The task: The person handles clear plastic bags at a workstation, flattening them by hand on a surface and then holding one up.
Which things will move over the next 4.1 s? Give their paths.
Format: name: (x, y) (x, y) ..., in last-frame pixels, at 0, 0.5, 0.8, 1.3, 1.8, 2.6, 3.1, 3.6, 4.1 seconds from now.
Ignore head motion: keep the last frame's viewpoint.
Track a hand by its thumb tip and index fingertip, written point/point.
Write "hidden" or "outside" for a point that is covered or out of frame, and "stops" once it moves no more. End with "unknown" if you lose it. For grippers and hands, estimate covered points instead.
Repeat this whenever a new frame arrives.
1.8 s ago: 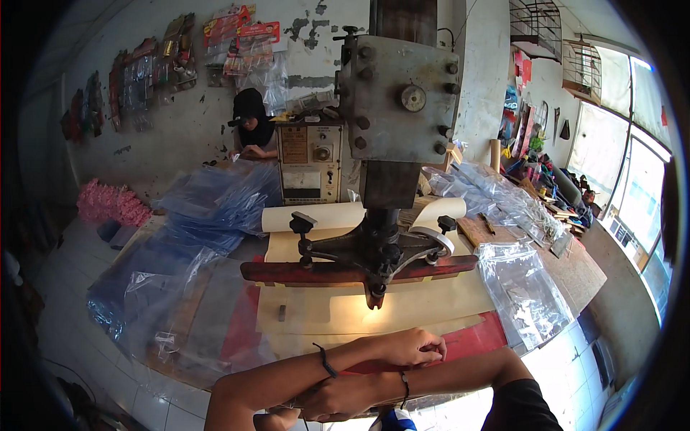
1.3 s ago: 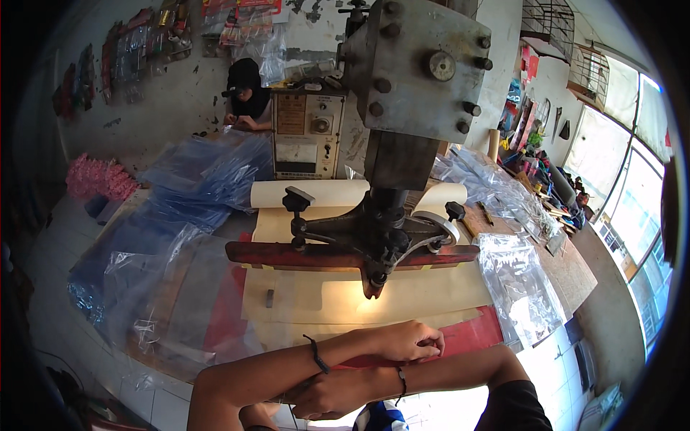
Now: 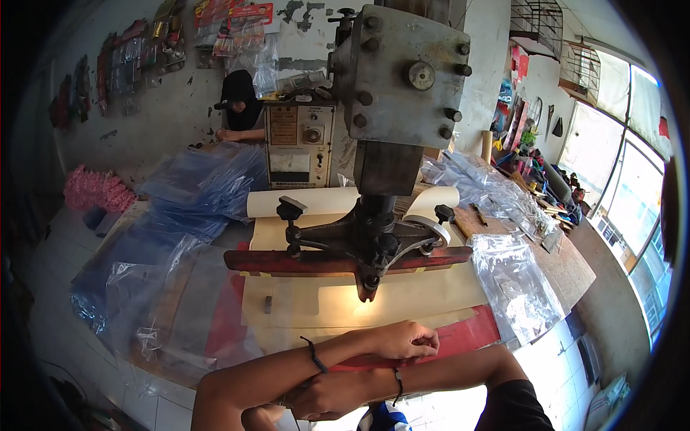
left hand: (437, 351)/(432, 354) (433, 356)/(422, 361) (436, 361)/(418, 364) (440, 360)/(409, 365) (436, 359)/(417, 359) (425, 361)/(421, 354) (428, 361)/(422, 355) (437, 364)/(420, 358) (438, 363)/(419, 358)

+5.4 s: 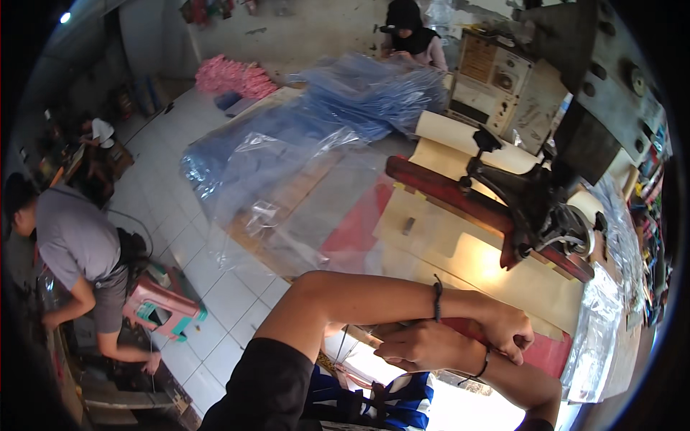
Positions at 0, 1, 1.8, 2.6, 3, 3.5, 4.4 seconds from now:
clear plastic bag: (278, 199) (278, 199) (326, 221) (282, 197) (299, 254) (319, 259) (310, 255)
left hand: (516, 365)/(509, 353) (295, 227)/(263, 201) (278, 180)/(278, 174) (145, 193)/(138, 187) (224, 200)/(222, 189) (444, 247)/(435, 208) (261, 275)/(247, 247)
right hand: (389, 359)/(383, 352) (395, 347)/(403, 347) (399, 348)/(404, 348) (413, 317)/(414, 307) (402, 305)/(412, 271) (391, 325)/(390, 285) (402, 317)/(397, 289)

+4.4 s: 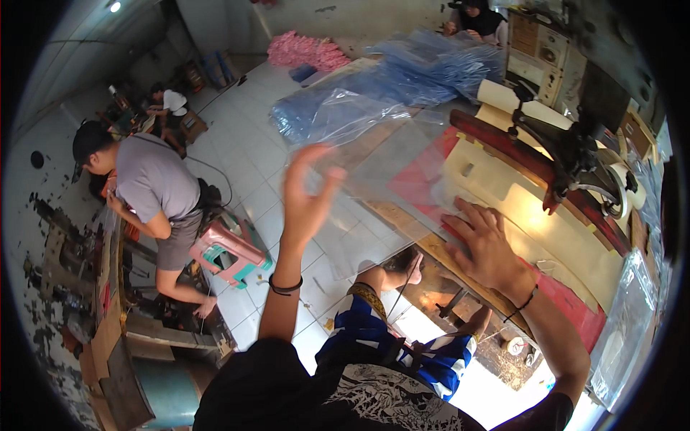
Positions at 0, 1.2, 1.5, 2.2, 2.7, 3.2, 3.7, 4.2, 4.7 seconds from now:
clear plastic bag: (379, 196) (386, 228) (394, 237) (384, 240) (384, 246) (384, 245) (385, 246) (442, 221) (418, 210)
left hand: (341, 186)/(331, 165) (319, 232)/(318, 234) (329, 240)/(325, 233) (318, 237)/(315, 233) (302, 233)/(308, 228) (297, 235)/(296, 224) (308, 236)/(307, 219) (358, 252)/(354, 224) (378, 253)/(343, 212)
right hand: (453, 246)/(451, 220) (461, 223)/(466, 204) (461, 229)/(460, 224) (458, 237)/(459, 250) (451, 245)/(454, 254) (451, 251)/(453, 247) (456, 239)/(454, 250) (526, 172)/(509, 168) (460, 265)/(456, 252)

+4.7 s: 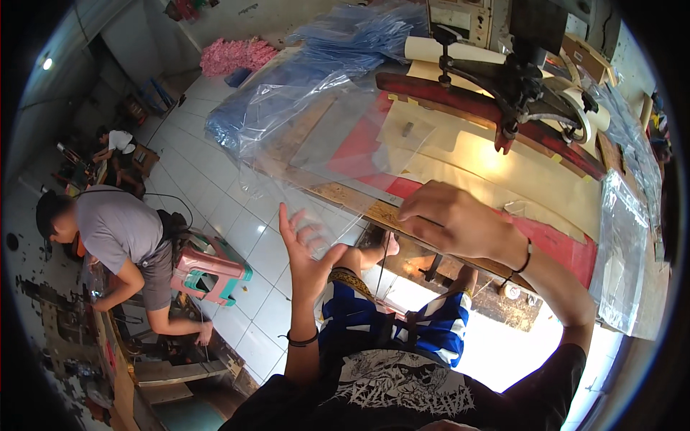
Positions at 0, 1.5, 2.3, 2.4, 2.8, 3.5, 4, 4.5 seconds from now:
clear plastic bag: (361, 183) (382, 209) (391, 206) (390, 206) (379, 213) (381, 222) (374, 210) (385, 233)
left hand: (334, 237)/(288, 205) (383, 331)/(387, 327) (378, 234)/(379, 205) (363, 231)/(363, 202) (321, 346)/(315, 245) (354, 261)/(332, 216) (359, 230)/(329, 200) (386, 240)/(356, 198)
right hand: (419, 229)/(412, 217) (399, 238)/(396, 195) (401, 227)/(414, 163) (400, 228)/(412, 165) (404, 259)/(394, 216) (402, 228)/(408, 180) (401, 243)/(401, 207) (378, 249)/(396, 214)

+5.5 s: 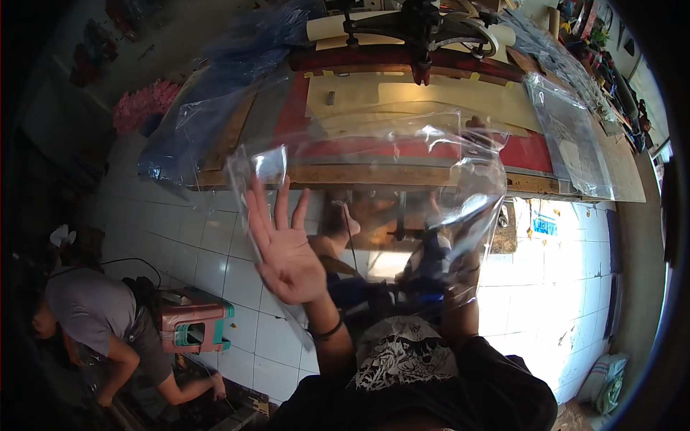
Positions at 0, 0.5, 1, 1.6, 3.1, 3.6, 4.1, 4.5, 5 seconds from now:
clear plastic bag: (369, 215) (368, 215) (383, 210) (380, 196) (395, 203) (397, 199) (391, 204) (389, 210) (379, 209)
left hand: (259, 267)/(267, 184) (265, 230)/(242, 182) (294, 201)/(276, 163) (274, 200)/(253, 161) (298, 176)/(306, 126) (278, 193)/(277, 144) (273, 200)/(276, 154) (288, 205)/(297, 158) (293, 195)/(313, 147)
right hand: (450, 191)/(458, 163) (469, 182)/(465, 141) (446, 177)/(450, 141) (453, 164)/(459, 124) (479, 152)/(492, 123) (498, 158)/(502, 122) (500, 169)/(496, 126) (496, 166)/(494, 121) (433, 168)/(455, 123)

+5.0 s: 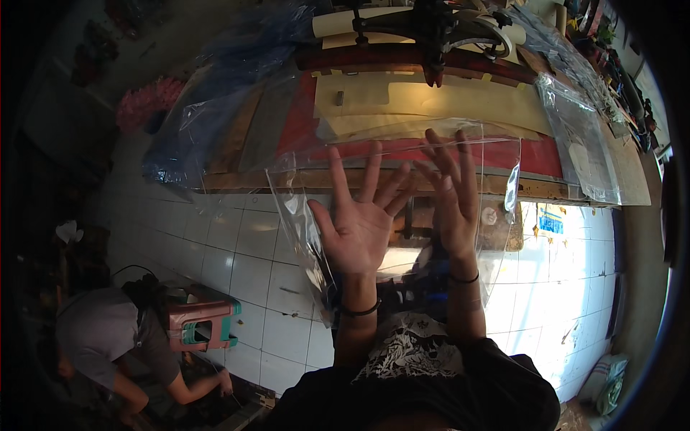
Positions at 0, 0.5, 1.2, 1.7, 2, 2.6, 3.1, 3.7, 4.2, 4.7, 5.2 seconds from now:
clear plastic bag: (397, 215) (402, 190) (409, 194) (395, 189) (395, 191) (387, 218) (425, 182) (431, 185) (435, 199) (441, 207) (443, 207)
left hand: (311, 199)/(331, 149) (364, 146)/(336, 114) (387, 163)/(371, 137) (377, 162)/(363, 137) (374, 165)/(364, 143) (424, 298)/(422, 262) (346, 269)/(327, 237) (348, 241)/(357, 237) (359, 246)/(370, 253) (373, 251)/(367, 251) (380, 254)/(377, 247)
right hand: (452, 177)/(474, 130) (464, 128)/(482, 97) (470, 302)/(461, 289) (490, 252)/(485, 209) (478, 249)/(475, 230) (489, 243)/(477, 235) (523, 227)/(512, 209) (522, 225)/(505, 227) (533, 230)/(513, 238) (543, 230)/(526, 236) (523, 242)/(511, 240)

